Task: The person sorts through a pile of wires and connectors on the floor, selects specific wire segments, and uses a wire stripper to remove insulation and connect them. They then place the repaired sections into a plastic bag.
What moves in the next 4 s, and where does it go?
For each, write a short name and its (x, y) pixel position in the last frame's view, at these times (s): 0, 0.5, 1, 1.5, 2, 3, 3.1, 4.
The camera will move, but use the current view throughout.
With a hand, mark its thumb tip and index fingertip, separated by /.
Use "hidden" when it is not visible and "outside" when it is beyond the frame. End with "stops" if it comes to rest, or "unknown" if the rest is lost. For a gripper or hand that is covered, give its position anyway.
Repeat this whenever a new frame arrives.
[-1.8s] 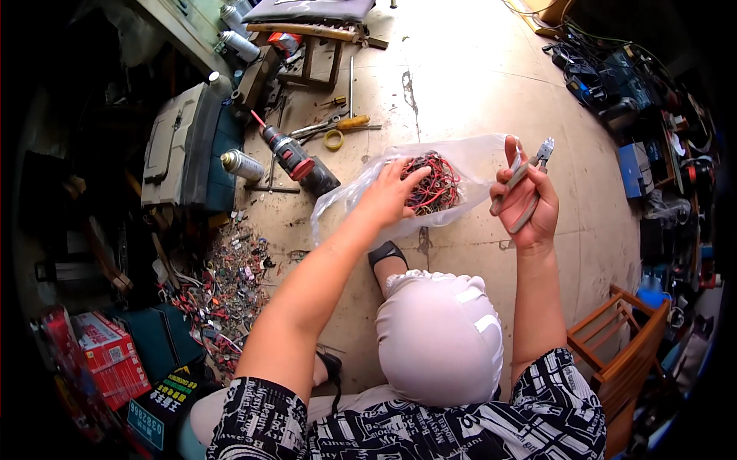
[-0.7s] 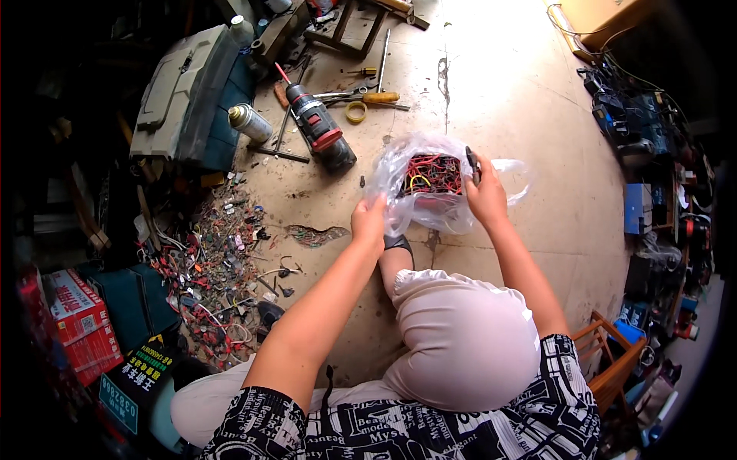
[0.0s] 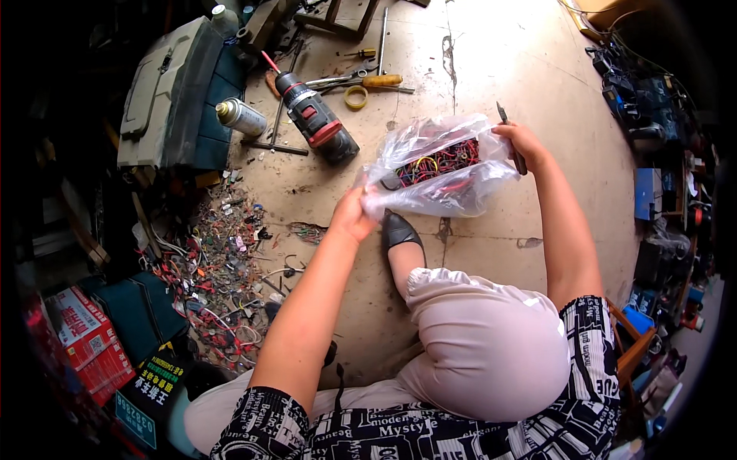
wire stripper pliers: (510, 136) (527, 118) (525, 151) (347, 284) (273, 366) (322, 325) (321, 320) (302, 324)
plastic bag of wires: (438, 168) (444, 172) (417, 187) stops
left hand: (370, 181)/(376, 178) (362, 174)/(364, 174) (343, 298)/(350, 286) (281, 299)/(275, 284) (270, 277)/(256, 263) (259, 321)/(256, 315) (254, 320)/(249, 312) (228, 260)/(209, 245)
right hand: (498, 130)/(496, 135) (513, 126)/(515, 113) (514, 166)/(504, 151) (363, 310)/(343, 278) (277, 391)/(290, 356) (325, 353)/(326, 313) (325, 349)/(326, 310) (300, 362)/(314, 316)

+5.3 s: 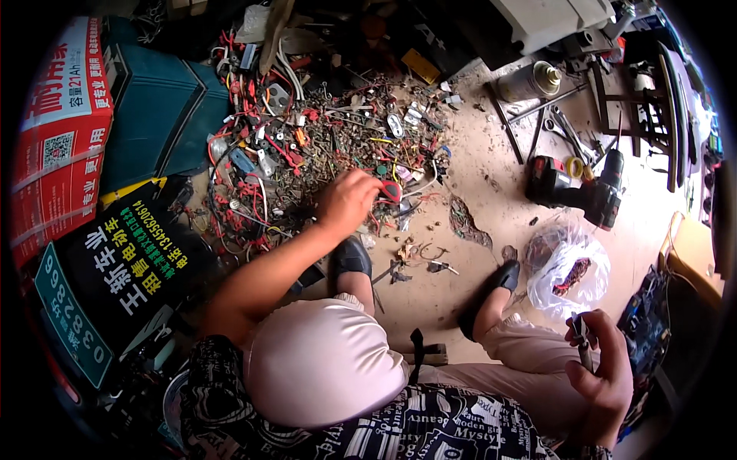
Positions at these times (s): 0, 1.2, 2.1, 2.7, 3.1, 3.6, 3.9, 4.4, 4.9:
wire stripper pliers: (582, 340) (581, 247) (511, 298) (492, 271) (472, 339) (537, 251) (530, 258) (528, 264) (534, 249)
white cable piece: (424, 184) (463, 197) (332, 196) (468, 154) (365, 139) (438, 209) (439, 225) (425, 246) (443, 158)
thin dark wire: hidden hidden hidden hidden hidden (503, 242) (496, 250) (502, 273) (507, 255)
round red plastic part: (391, 191) (408, 192) stops
left hand: (376, 190)/(378, 185) (458, 235)/(459, 235) (331, 226)/(329, 227) (486, 198)/(493, 211) (402, 179)/(411, 188) (458, 246)/(457, 254) (456, 255)/(454, 262) (430, 269)/(424, 261) (472, 204)/(480, 206)
right hand: (571, 373)/(579, 325) (563, 266)/(572, 257) (510, 310)/(514, 301) (481, 285)/(477, 273) (473, 346)/(477, 337) (520, 262)/(516, 249) (512, 271)/(510, 264) (512, 278)/(511, 275) (520, 254)/(514, 248)

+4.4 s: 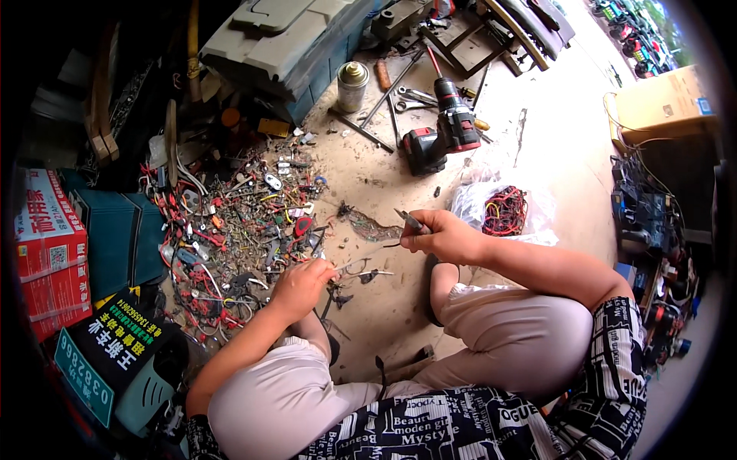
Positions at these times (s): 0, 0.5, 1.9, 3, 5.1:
wire stripper pliers: (413, 224) (395, 207) (358, 243) (590, 228) (424, 243)
white cable piece: (349, 264) (310, 186) (300, 217) (379, 268) (379, 268)
thin dark wire: (393, 245) (373, 226) hidden (557, 227) hidden
left hand: (333, 275)/(328, 271) (312, 203)/(321, 201) (265, 180)/(275, 184) (331, 253)/(335, 240) (279, 260)/(274, 257)
right hand: (404, 244)/(406, 243) (380, 218)/(380, 218) (357, 259)/(361, 251) (577, 238)/(579, 248) (425, 254)/(422, 253)

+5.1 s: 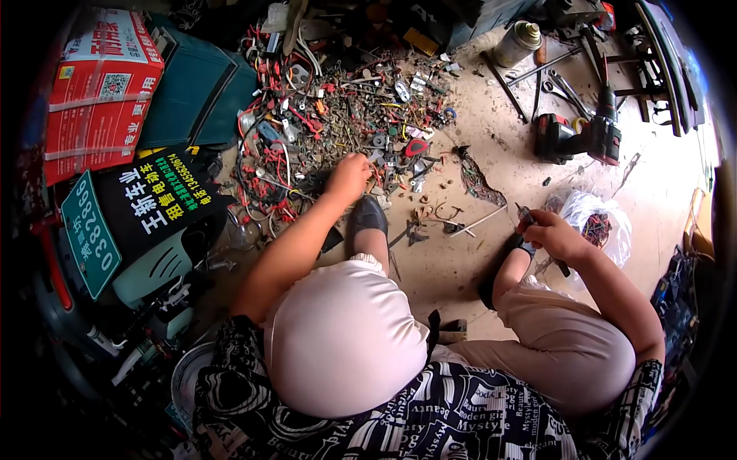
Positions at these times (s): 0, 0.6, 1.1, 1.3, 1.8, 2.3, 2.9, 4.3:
wire stripper pliers: (529, 223) (504, 200) (499, 190) (501, 196) (508, 217) (630, 232) (600, 222) (508, 198)
short wire with white connector: hidden (448, 156) (465, 155) (470, 195) (484, 224) hidden hidden hidden
left hand: (369, 171)/(365, 166) (442, 156)/(446, 152) (480, 180)/(478, 181) (480, 201)/(480, 213) (474, 219)/(472, 228) (379, 162)/(383, 146) (405, 148)/(406, 144) (382, 126)/(380, 120)
right hand: (526, 234)/(521, 231) (490, 216)/(492, 218) (486, 196)/(486, 203) (497, 209)/(497, 212) (512, 230)/(511, 226) (623, 235)/(620, 240) (593, 225)/(600, 231) (502, 210)/(502, 201)

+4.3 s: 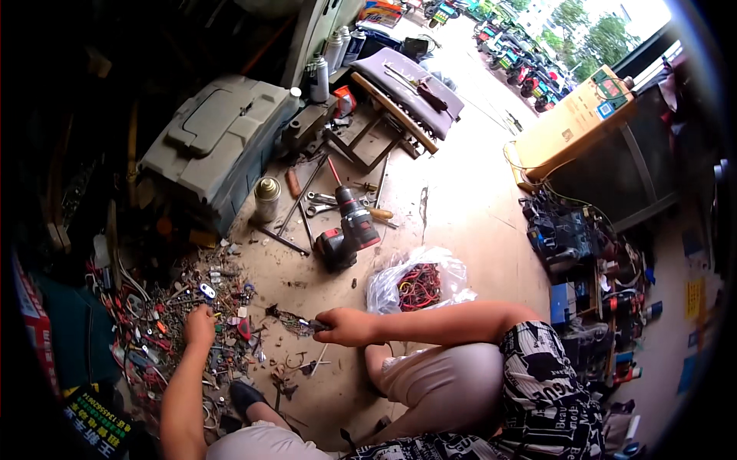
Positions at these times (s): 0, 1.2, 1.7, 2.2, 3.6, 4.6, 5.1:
wire stripper pliers: (318, 327) (372, 276) (423, 267) (369, 333) (371, 337) (364, 337) (338, 330)
left hand: (212, 320)/(208, 316) (276, 348)/(277, 341) (261, 366)/(259, 363) (221, 346)/(214, 336) (189, 318)/(184, 305) (210, 334)/(203, 332) (284, 347)/(284, 342)
right hand: (317, 339)/(318, 330) (373, 297)/(373, 286) (420, 280)/(427, 276) (382, 341)/(378, 337) (373, 348)/(367, 348) (368, 348)/(363, 350) (343, 346)/(340, 343)

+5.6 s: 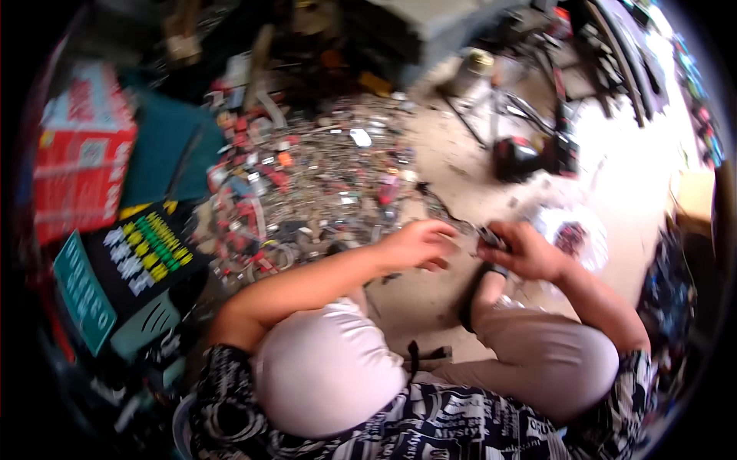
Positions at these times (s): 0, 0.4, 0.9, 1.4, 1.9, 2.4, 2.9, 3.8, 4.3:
wire stripper pliers: (491, 238) (579, 232) (533, 227) (520, 217) (513, 222) (501, 222) (477, 246) (553, 230) (508, 263)
short red wire: hidden hidden hidden hidden hidden (390, 164) (450, 235) hidden hidden
left hand: (447, 247)/(449, 240) (385, 231)/(385, 226) (326, 122)/(311, 99) (374, 167)/(373, 152) (327, 104)/(330, 98) (376, 183)/(380, 179) (457, 250)/(466, 241) (355, 200)/(342, 179) (346, 209)/(346, 192)
right hand: (479, 253)/(486, 247) (568, 238)/(570, 231) (535, 244)/(537, 237) (517, 232)/(525, 228) (509, 233)/(518, 229) (495, 233)/(503, 233) (480, 259)/(480, 244) (554, 244)/(555, 230) (515, 279)/(513, 267)

